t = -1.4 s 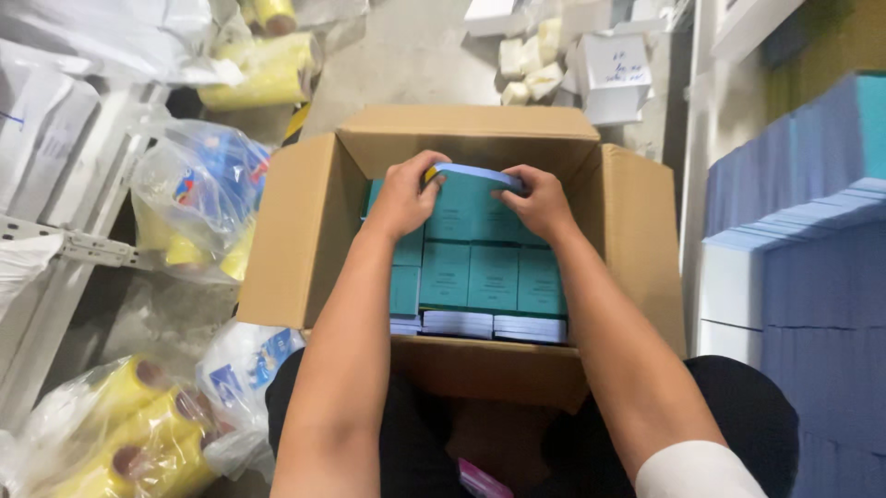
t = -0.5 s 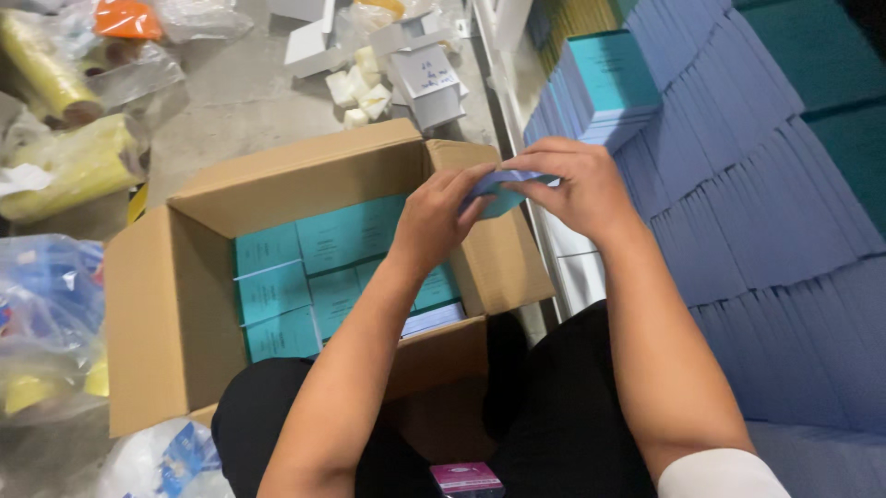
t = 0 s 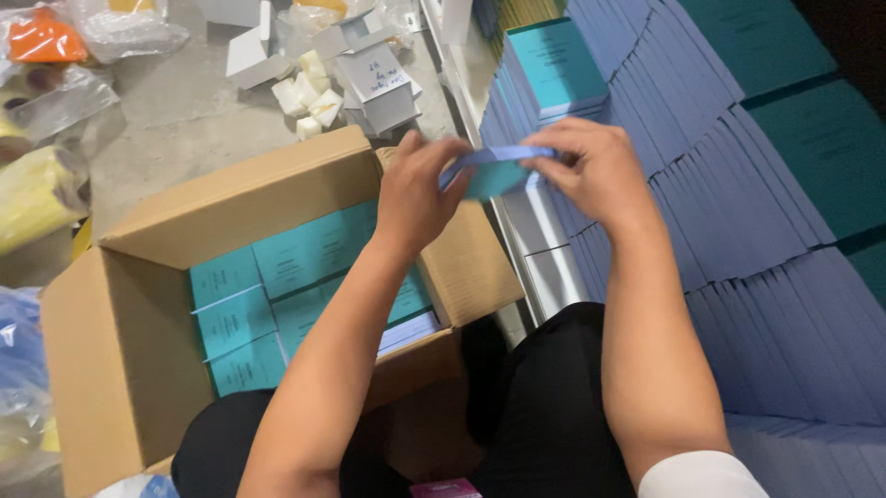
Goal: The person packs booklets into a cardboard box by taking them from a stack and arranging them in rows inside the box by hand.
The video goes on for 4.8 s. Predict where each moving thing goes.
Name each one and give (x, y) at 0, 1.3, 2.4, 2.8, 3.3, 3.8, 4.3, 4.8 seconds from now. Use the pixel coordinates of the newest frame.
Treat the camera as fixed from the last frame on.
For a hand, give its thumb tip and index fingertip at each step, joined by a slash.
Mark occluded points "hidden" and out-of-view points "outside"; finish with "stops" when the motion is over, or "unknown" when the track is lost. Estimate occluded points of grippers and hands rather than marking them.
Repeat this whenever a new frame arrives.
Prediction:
teal booklet bundle: (498, 169) (552, 60) (556, 61) (572, 54) stops
left hand: (470, 172)/(468, 151) (549, 110)/(523, 61) (546, 119)/(524, 86) (373, 229)/(375, 207) (282, 305)/(287, 281) (340, 339)/(348, 322) (366, 322)/(373, 311) (368, 311)/(372, 304)
right hand: (533, 164)/(523, 145) (577, 120)/(590, 107) (567, 115)/(577, 106) (465, 129)/(471, 127) (352, 265)/(347, 246) (386, 306)/(373, 297) (396, 303)/(393, 306) (395, 324)/(375, 304)

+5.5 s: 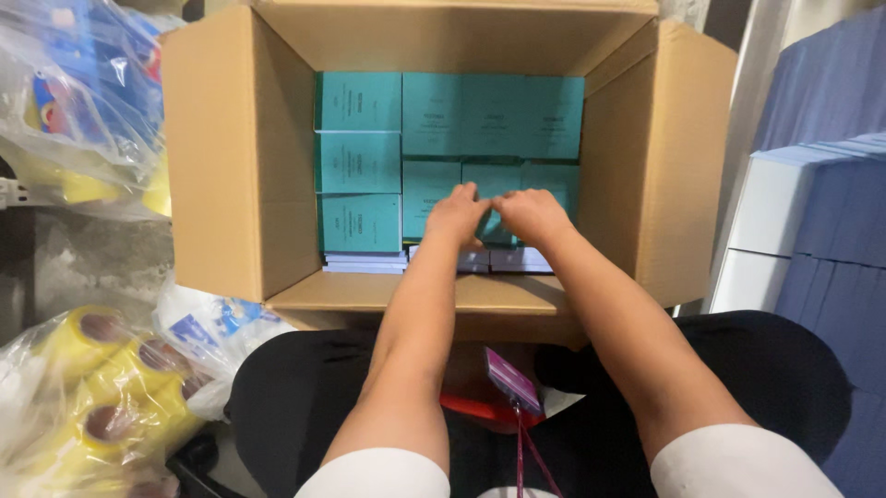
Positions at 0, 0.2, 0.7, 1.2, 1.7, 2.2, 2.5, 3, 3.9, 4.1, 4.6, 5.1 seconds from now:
teal booklet bundle: (491, 202) (488, 210) (492, 207) (502, 189) (549, 179) (872, 312) outside outside outside outside outside outside
left hand: (472, 248)/(486, 210) (474, 227)/(486, 219) (477, 256)/(485, 224) (470, 165)/(478, 143) (466, 162)/(463, 131) (776, 359)/outside outside outside outside outside outside (855, 181)/outside
right hand: (504, 214)/(497, 206) (519, 224)/(511, 217) (520, 256)/(512, 225) (540, 225)/(533, 176) (590, 215)/(610, 178) outside outside outside outside outside outside outside

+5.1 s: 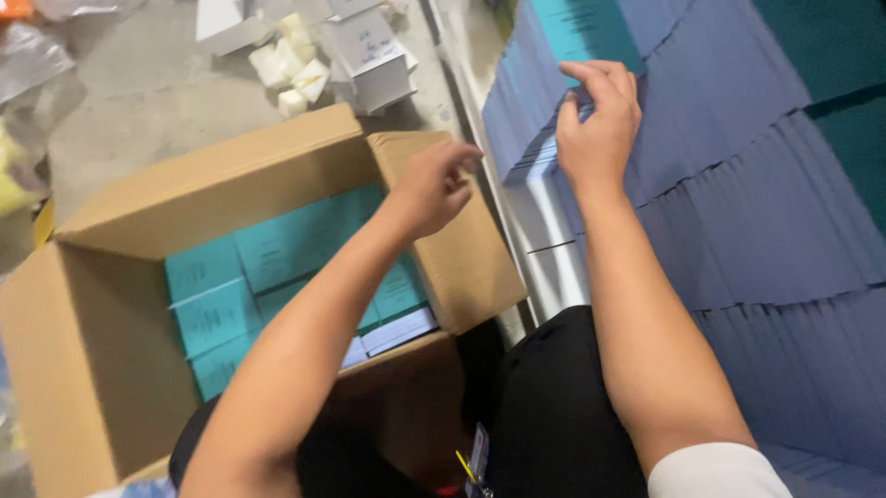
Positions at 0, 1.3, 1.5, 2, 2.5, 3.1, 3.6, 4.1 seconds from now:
teal booklet bundle: (310, 235) (310, 235) (310, 235) (310, 235) (309, 226) (270, 243) (227, 239) (337, 225)
left hand: (463, 185)/(480, 151) (331, 280)/(336, 275) (344, 266)/(346, 262) (350, 263)/(353, 254) (352, 265)/(355, 252) (310, 232)/(312, 221) (235, 199)/(238, 191) (345, 186)/(337, 188)
right hand: (573, 99)/(564, 71) (367, 270)/(359, 253) (377, 267)/(370, 253) (379, 267)/(370, 248) (373, 256)/(365, 246) (333, 234)/(325, 215) (324, 207)/(320, 187) (411, 202)/(396, 176)

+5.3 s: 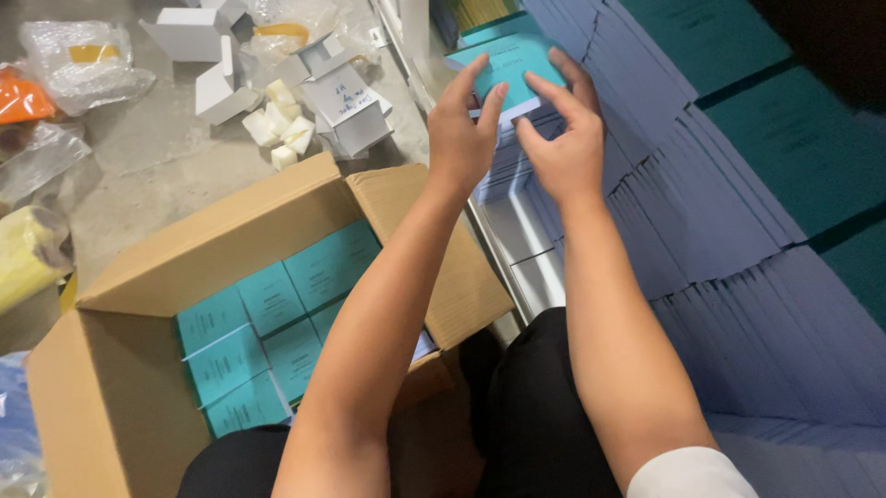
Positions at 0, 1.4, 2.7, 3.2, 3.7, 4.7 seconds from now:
teal booklet bundle: (507, 77) (516, 58) hidden hidden hidden hidden
left hand: (503, 89)/(479, 54) (517, 107)/(495, 67) (236, 350)/(239, 317) (294, 358)/(301, 347) (377, 334)/(375, 326) (396, 312)/(390, 312)
right hand: (523, 121)/(528, 75) (543, 123)/(562, 92) (343, 311)/(328, 288) (368, 316)/(356, 295) (398, 311)/(382, 290) (404, 331)/(384, 306)

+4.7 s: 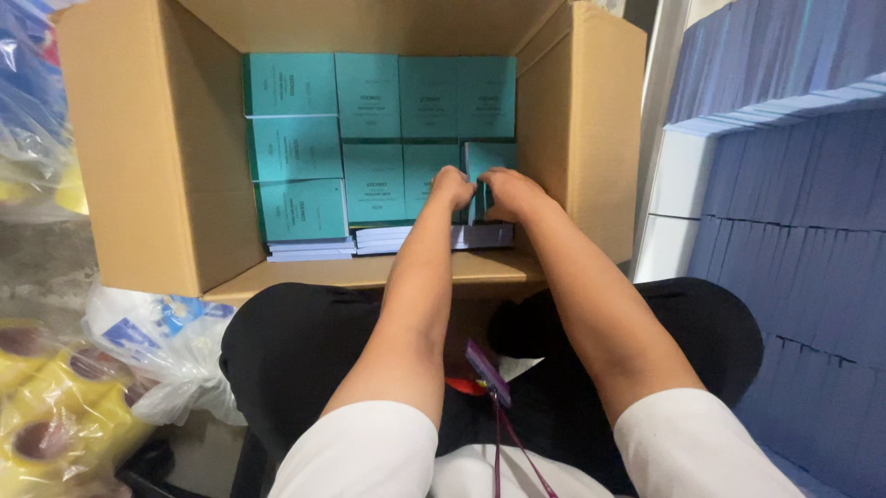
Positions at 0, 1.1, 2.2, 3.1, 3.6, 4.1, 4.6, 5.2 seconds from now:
teal booklet bundle: (490, 180) (541, 240) (773, 407) outside outside outside (867, 435) outside
left hand: (476, 185)/(468, 180) (468, 132)/(482, 120) (550, 205)/(570, 170) outside outside (868, 290)/(814, 250) (832, 315)/(818, 271) outside
right hand: (493, 216)/(481, 178) (536, 198)/(552, 174) (771, 339)/(842, 349) outside outside (845, 355)/outside outside outside

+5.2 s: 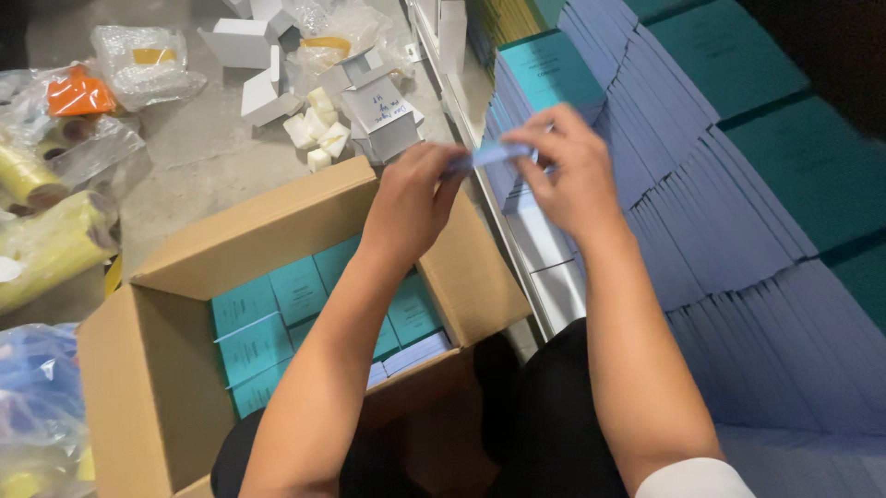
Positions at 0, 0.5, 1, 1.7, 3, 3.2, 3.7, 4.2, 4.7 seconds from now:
teal booklet bundle: (487, 158) (541, 80) (548, 74) (552, 80) (548, 47) stops
left hand: (463, 172)/(465, 155) (536, 128)/(546, 108) (551, 132)/(556, 109) (545, 136)/(534, 87) (358, 348)/(370, 327) (363, 372)/(367, 361) stops
right hand: (515, 161)/(506, 141) (583, 115)/(584, 98) (573, 133)/(580, 110) (557, 140)/(566, 132) (388, 362)/(379, 335) (400, 377)/(392, 361) (400, 369)/(394, 360) (399, 377)/(394, 365) (399, 381)/(394, 365)

